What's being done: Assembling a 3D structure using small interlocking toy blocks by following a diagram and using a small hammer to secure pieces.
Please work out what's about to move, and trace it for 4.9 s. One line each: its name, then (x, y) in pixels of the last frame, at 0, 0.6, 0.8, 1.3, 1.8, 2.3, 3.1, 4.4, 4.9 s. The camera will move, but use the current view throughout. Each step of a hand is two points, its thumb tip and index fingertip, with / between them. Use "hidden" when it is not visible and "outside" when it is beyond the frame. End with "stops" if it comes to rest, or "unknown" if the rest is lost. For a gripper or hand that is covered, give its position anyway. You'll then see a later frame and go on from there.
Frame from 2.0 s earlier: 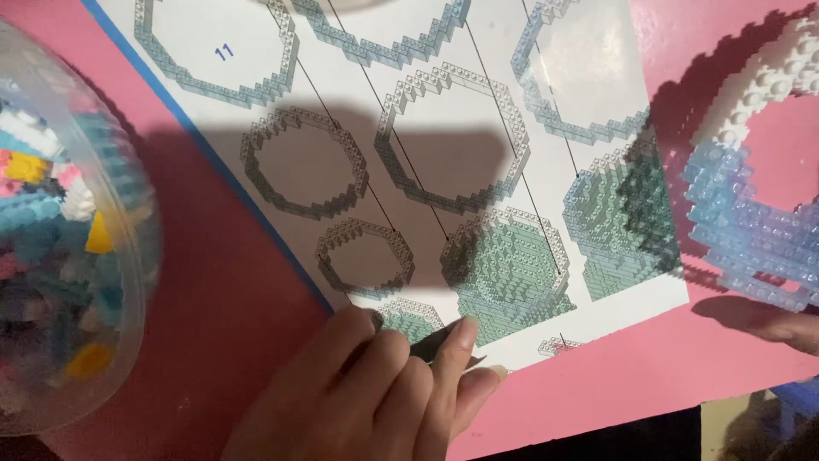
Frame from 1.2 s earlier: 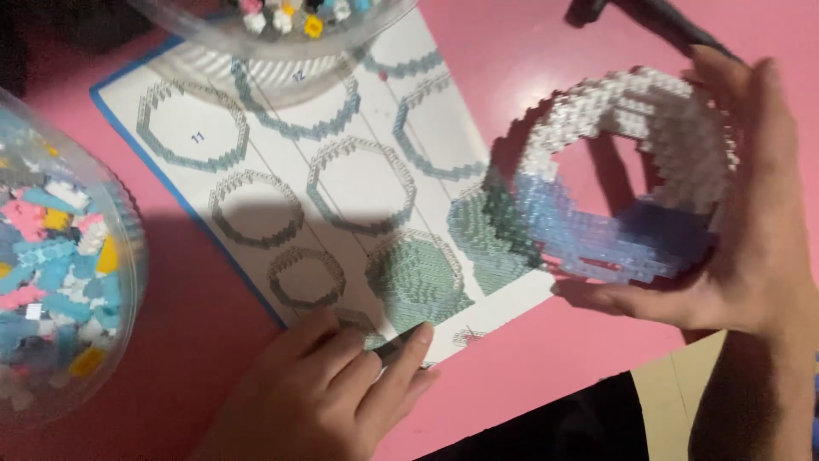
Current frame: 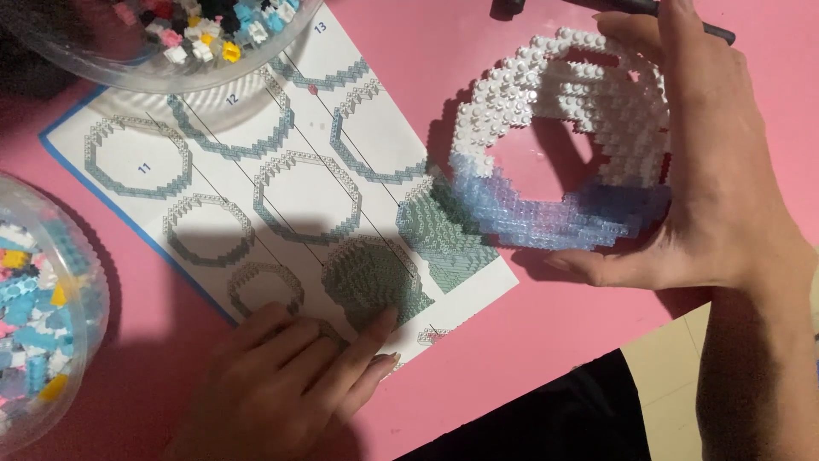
white and blue block ring: (563, 143) (569, 145) (577, 134) (577, 134) (560, 143) stops
left hand: (390, 351)/(389, 310) (390, 352)/(388, 311) (370, 362)/(384, 309) (569, 312)/outside (532, 252)/(505, 22) (534, 260)/(505, 38) (534, 279)/(517, 53) (552, 285)/(511, 55) (546, 271)/(517, 53)
right hand: (533, 268)/outside (553, 286)/outside (584, 292)/outside (597, 261)/outside (593, 251)/(794, 12) (593, 257)/(772, 22) (591, 279)/(776, 28) (534, 278)/(718, 32) (540, 280)/(713, 35)

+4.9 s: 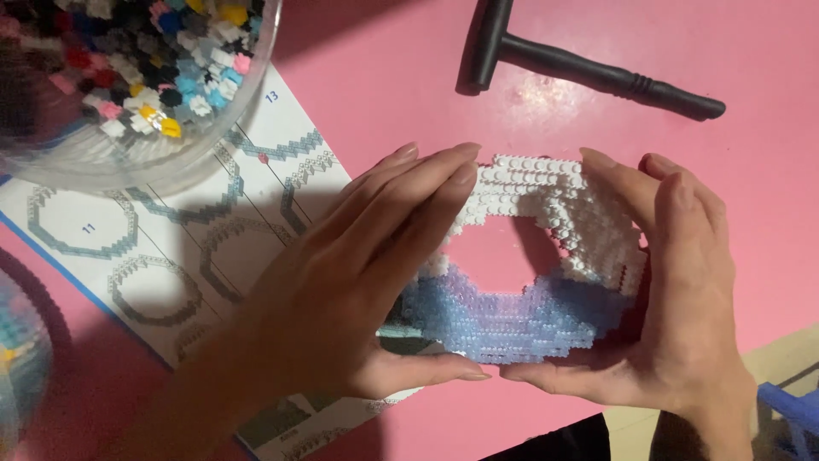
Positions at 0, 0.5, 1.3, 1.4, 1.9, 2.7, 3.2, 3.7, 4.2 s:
white and blue block ring: (518, 259) (520, 271) (506, 297) (500, 308) (480, 312) (509, 297) (521, 285) (523, 279) (517, 282)
left hand: (500, 377)/(476, 174) (517, 406)/(494, 173) (507, 426)/(494, 183) (486, 457)/(491, 193) (420, 250)/(448, 176) (424, 240)/(443, 194) (468, 444)/(476, 169) (472, 386)/(478, 193) (464, 392)/(478, 195)
right hand: (503, 367)/(681, 185) (501, 374)/(635, 197) (496, 397)/(590, 208) (494, 391)/(584, 213) (482, 378)/(580, 217) (553, 409)/(797, 218) (557, 371)/(647, 221) (557, 358)/(633, 227) (555, 354)/(629, 227)

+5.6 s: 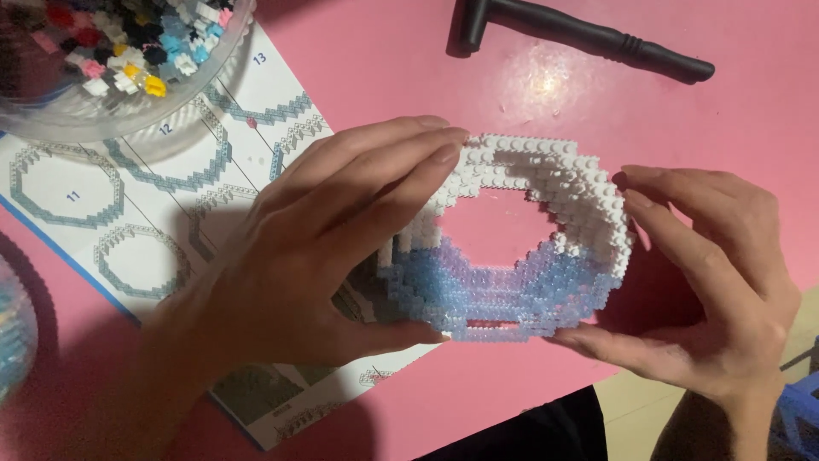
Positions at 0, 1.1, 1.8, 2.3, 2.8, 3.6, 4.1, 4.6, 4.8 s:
left hand: (460, 326)/(460, 160) (461, 324)/(460, 153) (457, 326)/(457, 153) (460, 342)/(454, 153) (464, 348)/(457, 143) (459, 337)/(453, 136) (458, 336)/(448, 140) (457, 337)/(454, 143) (453, 332)/(455, 146)
right hand: (546, 331)/(629, 200) (551, 323)/(618, 187) (550, 320)/(615, 185) (559, 326)/(628, 188) (570, 336)/(645, 182) (569, 333)/(634, 183) (569, 331)/(630, 185) (561, 326)/(629, 185) (554, 326)/(623, 187)

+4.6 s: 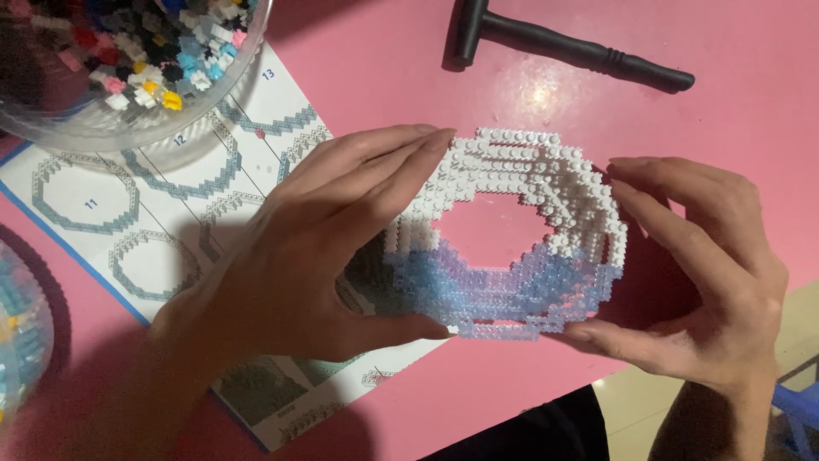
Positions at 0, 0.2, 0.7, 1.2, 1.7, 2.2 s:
left hand: (455, 333)/(449, 150) (451, 327)/(450, 152) (455, 321)/(451, 155) (462, 311)/(449, 157) (451, 323)/(451, 161) (487, 357)/(484, 143)
right hand: (556, 324)/(616, 188) (549, 325)/(610, 190) (541, 321)/(614, 195) (545, 318)/(612, 188) (560, 367)/(626, 169) (523, 327)/(569, 176)

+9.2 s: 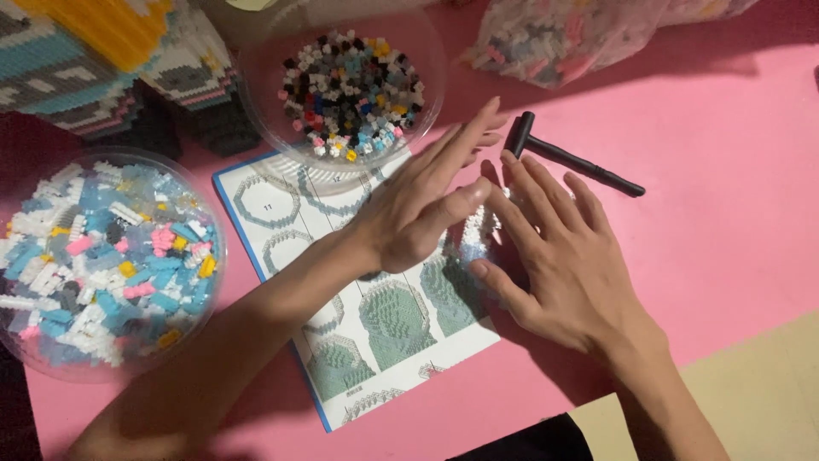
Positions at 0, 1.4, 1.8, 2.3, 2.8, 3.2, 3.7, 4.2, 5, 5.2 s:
white and blue block ring: (493, 241) (555, 257) (551, 255) (544, 253) (543, 253) (547, 258) (547, 260) (544, 254) (535, 256) (532, 253)
small black hammer: (569, 160) (569, 160) (569, 160) (569, 160) (569, 160) (569, 160) (569, 160) (569, 160) (599, 168) (633, 175)
left hand: (481, 187)/(495, 104) (589, 339)/(564, 181) (578, 322)/(552, 169) (566, 334)/(527, 181) (565, 337)/(525, 183) (581, 336)/(535, 178) (569, 327)/(544, 181) (573, 332)/(546, 184) (491, 227)/(487, 199) (488, 223)/(490, 195)
right hand: (472, 268)/(478, 180) (549, 306)/(570, 197) (549, 304)/(572, 197) (547, 308)/(580, 198) (536, 304)/(576, 196) (545, 318)/(576, 203) (535, 314)/(579, 202) (531, 317)/(576, 202) (645, 209)/(662, 207) (695, 252)/(694, 268)

